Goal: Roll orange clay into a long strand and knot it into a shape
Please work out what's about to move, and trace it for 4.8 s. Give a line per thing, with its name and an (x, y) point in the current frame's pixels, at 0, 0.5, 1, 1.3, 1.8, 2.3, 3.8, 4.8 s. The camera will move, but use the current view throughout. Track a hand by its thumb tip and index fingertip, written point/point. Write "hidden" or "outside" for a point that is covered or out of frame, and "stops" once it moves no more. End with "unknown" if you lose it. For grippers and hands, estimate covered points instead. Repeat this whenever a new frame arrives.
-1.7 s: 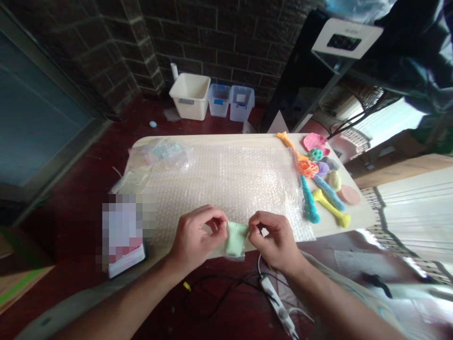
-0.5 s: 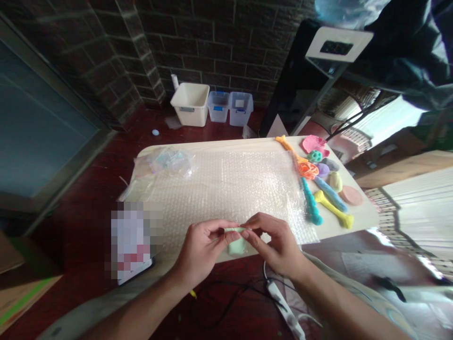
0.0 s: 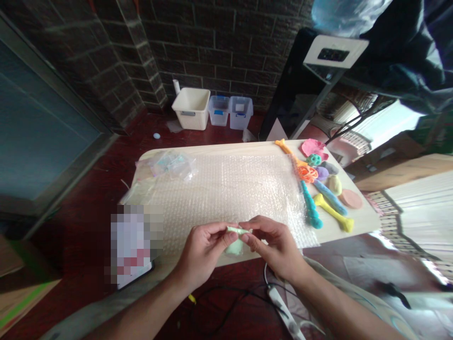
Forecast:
light green clay in clear plastic wrapper: (236, 240) (234, 246) (236, 236) (237, 242) (235, 240) (241, 219) (223, 203) (227, 233)
left hand: (239, 233)/(244, 228) (237, 229)/(242, 229) (247, 246)/(246, 243) (248, 250)/(245, 250) (247, 252)/(241, 246) (240, 221)/(236, 216) (211, 192)/(210, 201) (236, 232)/(239, 234)
right hand: (242, 236)/(238, 231) (241, 237)/(238, 239) (244, 233)/(244, 232) (243, 237)/(242, 237) (243, 238)/(240, 228) (252, 212)/(248, 214) (237, 205)/(236, 211) (239, 231)/(239, 238)

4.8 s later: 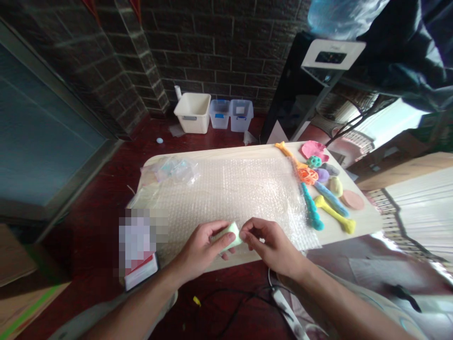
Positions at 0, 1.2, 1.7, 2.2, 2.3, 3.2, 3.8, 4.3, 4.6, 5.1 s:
light green clay in clear plastic wrapper: (229, 235) (224, 238) (235, 230) (234, 216) (232, 217) (217, 214) (227, 215) (225, 215) (223, 219) (220, 219)
left hand: (238, 234)/(240, 236) (234, 242)/(233, 239) (242, 231)/(239, 228) (232, 213)/(231, 214) (230, 213)/(229, 215) (207, 205)/(201, 210) (215, 207)/(212, 212) (214, 208)/(214, 212) (213, 208)/(212, 213) (212, 205)/(210, 209)
right hand: (240, 233)/(240, 240) (234, 233)/(234, 237) (248, 220)/(247, 227) (246, 216)/(244, 222) (244, 217)/(243, 223) (231, 216)/(234, 222) (243, 220)/(242, 224) (241, 221)/(239, 225) (237, 221)/(239, 231) (236, 227)/(236, 236)

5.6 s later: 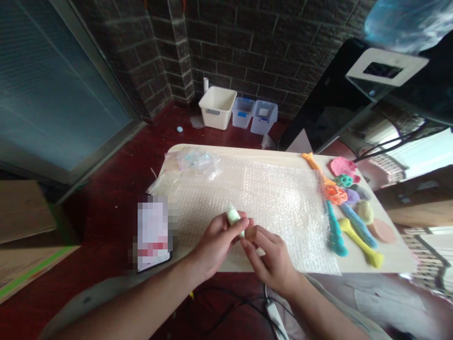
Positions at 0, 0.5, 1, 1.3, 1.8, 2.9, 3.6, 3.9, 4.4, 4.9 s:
light green clay in clear plastic wrapper: (235, 219) (240, 220) (242, 223) (237, 224) (239, 221) (244, 226) (244, 237) (243, 238) (242, 245) (235, 253)
left hand: (250, 220)/(248, 219) (254, 230)/(258, 219) (253, 233)/(254, 223) (247, 229)/(248, 222) (242, 215)/(249, 217) (256, 230)/(256, 232) (258, 245)/(245, 243) (263, 252)/(245, 243) (249, 255)/(241, 252) (243, 260)/(234, 260)
right hand: (246, 244)/(244, 247) (236, 250)/(238, 241) (237, 249)/(239, 249) (235, 253)/(238, 252) (239, 255)/(241, 246) (244, 243)/(236, 246) (274, 241)/(262, 229) (264, 256)/(257, 241) (252, 260)/(241, 242) (243, 266)/(231, 248)

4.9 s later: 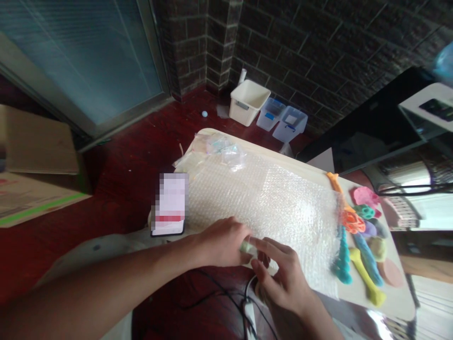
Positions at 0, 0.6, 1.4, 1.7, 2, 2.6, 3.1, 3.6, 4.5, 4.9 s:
light green clay in clear plastic wrapper: (248, 246) (246, 246) (248, 237) (254, 238) (248, 242) (240, 241) (245, 240) (248, 256) (242, 264) (246, 292)
left hand: (252, 256)/(244, 253) (249, 255)/(243, 250) (250, 247)/(246, 238) (251, 244)/(256, 236) (247, 245)/(247, 236) (241, 244)/(237, 242) (245, 245)/(244, 238) (248, 255)/(250, 258) (241, 259)/(239, 266) (246, 287)/(242, 296)
right hand: (254, 262)/(246, 241) (248, 264)/(242, 242) (260, 263)/(256, 237) (262, 256)/(260, 233) (257, 262)/(252, 234) (249, 265)/(243, 237) (253, 258)/(248, 237) (257, 286)/(249, 256) (244, 299)/(237, 262) outside/(239, 300)

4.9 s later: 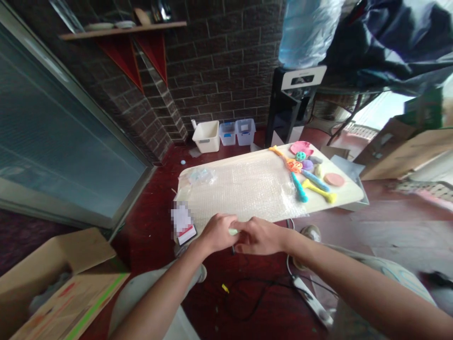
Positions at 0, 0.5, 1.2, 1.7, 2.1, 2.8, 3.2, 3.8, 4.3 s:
light green clay in clear plastic wrapper: (233, 230) (233, 243) (231, 227) (234, 218) (231, 234) (234, 230) (237, 235) (237, 226) (238, 214)
left hand: (236, 231)/(233, 234) (234, 241)/(231, 243) (238, 236)/(231, 237) (240, 224)/(233, 224) (237, 237)/(229, 237) (239, 230)/(233, 230) (239, 236)/(236, 236) (242, 232)/(238, 229) (239, 223)/(235, 215)
right hand: (238, 249)/(230, 235) (245, 251)/(232, 239) (241, 239)/(231, 229) (238, 221)/(232, 215) (239, 244)/(228, 231) (237, 241)/(230, 232) (235, 247)/(235, 242) (232, 234)/(231, 233) (237, 220)/(233, 216)

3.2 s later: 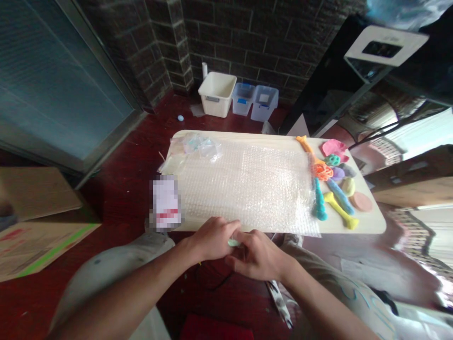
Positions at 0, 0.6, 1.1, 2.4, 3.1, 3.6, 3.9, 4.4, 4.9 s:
light green clay in clear plastic wrapper: (233, 242) (237, 232) (243, 219) (239, 210) (207, 191) (226, 234) (228, 219) (242, 210) (241, 208)
left hand: (235, 241)/(232, 241) (240, 239)/(236, 233) (242, 232)/(238, 217) (227, 208)/(227, 220) (209, 188)/(213, 193) (234, 205)/(234, 213) (232, 199)/(225, 198) (240, 205)/(240, 201) (238, 208)/(242, 204)
right hand: (230, 260)/(229, 251) (231, 248)/(227, 238) (244, 232)/(235, 219) (251, 218)/(236, 209) (242, 240)/(240, 206) (239, 218)/(233, 207) (229, 229)/(224, 220) (239, 216)/(235, 216) (240, 218)/(242, 202)

